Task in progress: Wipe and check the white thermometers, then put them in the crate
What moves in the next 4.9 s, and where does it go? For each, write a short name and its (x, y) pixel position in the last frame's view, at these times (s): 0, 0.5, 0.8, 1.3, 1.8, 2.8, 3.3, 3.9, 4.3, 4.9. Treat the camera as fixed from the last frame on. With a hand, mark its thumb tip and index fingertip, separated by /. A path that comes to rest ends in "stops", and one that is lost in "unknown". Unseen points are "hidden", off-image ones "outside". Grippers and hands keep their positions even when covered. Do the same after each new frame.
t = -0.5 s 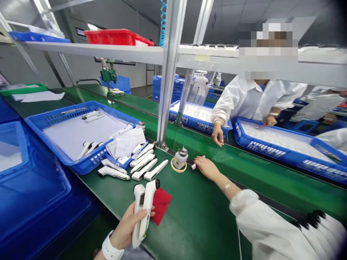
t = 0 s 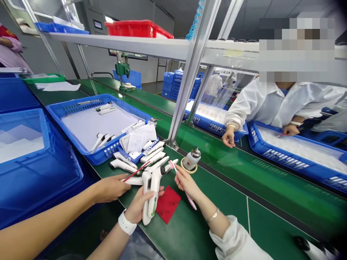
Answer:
white thermometer: (152, 208) (153, 207) (153, 206) (155, 216) (159, 217) (152, 204) (150, 177) (150, 176) (150, 176) (154, 183)
white thermometer: (163, 209) (165, 210) (167, 211) (168, 223) (171, 224) (167, 206) (159, 184) (160, 182) (159, 181) (166, 185)
pink and white toothbrush: (183, 186) (172, 163) (181, 161) (155, 172) (278, 161) (185, 156) (163, 155) (158, 160) (156, 163) (177, 165)
thin red paintbrush: hidden (153, 172) (153, 172) (159, 166) (248, 152) hidden hidden hidden hidden hidden
right hand: (178, 170)/(173, 163) (172, 167)/(170, 159) (176, 164)/(175, 158) (158, 176)/(154, 171) (252, 153)/(249, 153) unknown

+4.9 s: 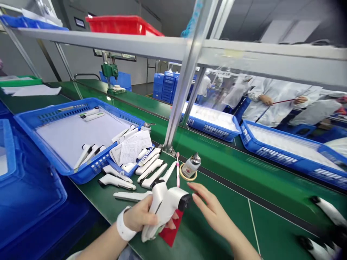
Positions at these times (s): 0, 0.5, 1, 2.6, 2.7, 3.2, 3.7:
white thermometer: (155, 207) (195, 244) (227, 229) hidden (217, 213) (236, 250) (237, 240)
white thermometer: (169, 208) (207, 249) (244, 224) hidden (227, 214) (251, 240) outside
pair of white thermometers: hidden hidden hidden (323, 199) (307, 208) outside outside
left hand: (157, 222)/(173, 211) (209, 242)/(213, 232) (229, 218)/(238, 214) unknown
right hand: (193, 192)/(186, 182) (209, 208)/(196, 197) (248, 225)/(242, 215) (333, 211)/(336, 218) (319, 224)/(319, 229) (287, 259)/(268, 237) (297, 253)/(280, 237)

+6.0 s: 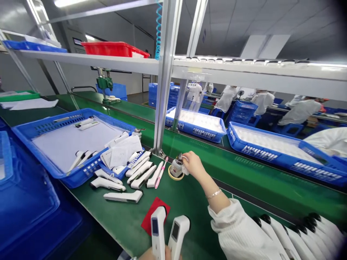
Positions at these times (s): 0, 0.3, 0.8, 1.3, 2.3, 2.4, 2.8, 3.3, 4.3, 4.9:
white thermometer: hidden (150, 221) (158, 240) (174, 259) outside outside outside outside (203, 233) (209, 249)
white thermometer: hidden (170, 223) (179, 254) outside outside outside outside outside (234, 256) (228, 258)
white wiping cloth: (185, 168) (184, 168) (176, 210) (198, 209) (194, 232) outside (200, 234) (206, 255) outside outside
right hand: (184, 157)/(181, 158) (181, 157)/(179, 159) (183, 210)/(177, 207) (194, 208)/(192, 211) (192, 248)/(193, 255) outside (196, 247)/(196, 253) (201, 250)/(205, 259) (248, 241)/(228, 227) (237, 237)/(216, 233)

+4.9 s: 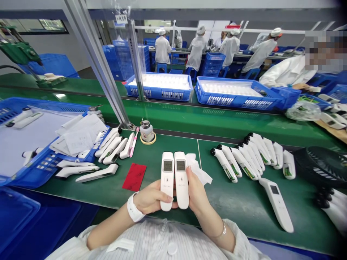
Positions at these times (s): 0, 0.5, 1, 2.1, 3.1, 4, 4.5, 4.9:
white thermometer: (167, 181) (166, 180) (166, 181) (163, 168) (166, 170) (168, 172) stops
white thermometer: (182, 181) (179, 180) (179, 181) (171, 169) (176, 165) (175, 174) (172, 180) (172, 181)
white wiping cloth: (198, 170) (198, 170) (198, 170) (188, 167) (173, 176) (179, 171) (181, 168) (179, 173)
left hand: (174, 203)/(182, 182) (174, 200)/(181, 183) (175, 199)/(180, 183) (167, 191)/(167, 181) (171, 192)/(171, 179) (177, 191)/(173, 180) (175, 192)/(171, 181) (174, 193)/(170, 182)
right hand: (187, 165)/(175, 169) (183, 167)/(175, 165) (184, 166)/(176, 167) (188, 170)/(186, 167) (175, 176)/(170, 172) (182, 169)/(178, 169) (179, 167)/(179, 168) (178, 167)/(182, 168)

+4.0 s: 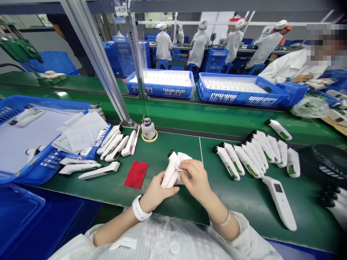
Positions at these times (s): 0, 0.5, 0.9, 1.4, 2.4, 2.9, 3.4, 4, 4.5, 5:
white thermometer: (177, 171) (174, 178) (173, 179) (173, 180) (184, 171) (184, 172) (185, 171) (187, 173) (187, 173) (183, 173)
white wiping cloth: (181, 168) (183, 166) (182, 171) (181, 170) (204, 165) stops
left hand: (179, 188)/(175, 178) (177, 189)/(173, 178) (176, 190)/(172, 179) (175, 191)/(172, 180) (175, 180)/(173, 170) (173, 177)/(170, 165) (173, 177)/(170, 165) (173, 175)/(171, 164) (170, 172)/(171, 162) (172, 175)/(172, 163)
right hand: (183, 167)/(180, 167) (181, 165)/(181, 165) (180, 165)/(184, 165) (179, 167)/(182, 167) (183, 168)/(182, 161) (187, 164)/(184, 156) stops

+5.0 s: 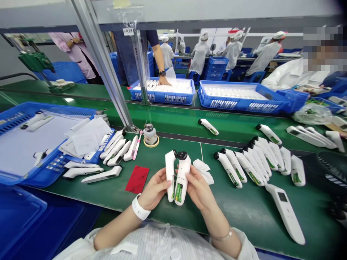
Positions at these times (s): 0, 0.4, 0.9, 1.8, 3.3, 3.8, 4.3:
white thermometer: (170, 176) (165, 173) (163, 174) (171, 173) (143, 152) (145, 154) (147, 155)
white thermometer: (182, 178) (183, 186) (178, 195) stops
white wiping cloth: (203, 170) (203, 170) (196, 167) (170, 178) (164, 170) (161, 165) (161, 165)
white thermometer: (209, 126) (209, 126) (209, 126) (209, 126) (209, 126) (172, 119) (197, 130)
white thermometer: (269, 134) (269, 134) (269, 134) (269, 134) (269, 134) (269, 134) (210, 124)
left hand: (172, 181)/(173, 169) (167, 175)/(170, 171) (167, 184)/(169, 174) (170, 196)/(177, 174) (151, 161)/(150, 154) unknown
right hand: (186, 173)/(184, 162) (176, 181)/(178, 166) (195, 170)/(193, 165) (173, 174)/(169, 171) (159, 147)/(158, 149) (180, 126)/(183, 123) (201, 138)/(203, 139)

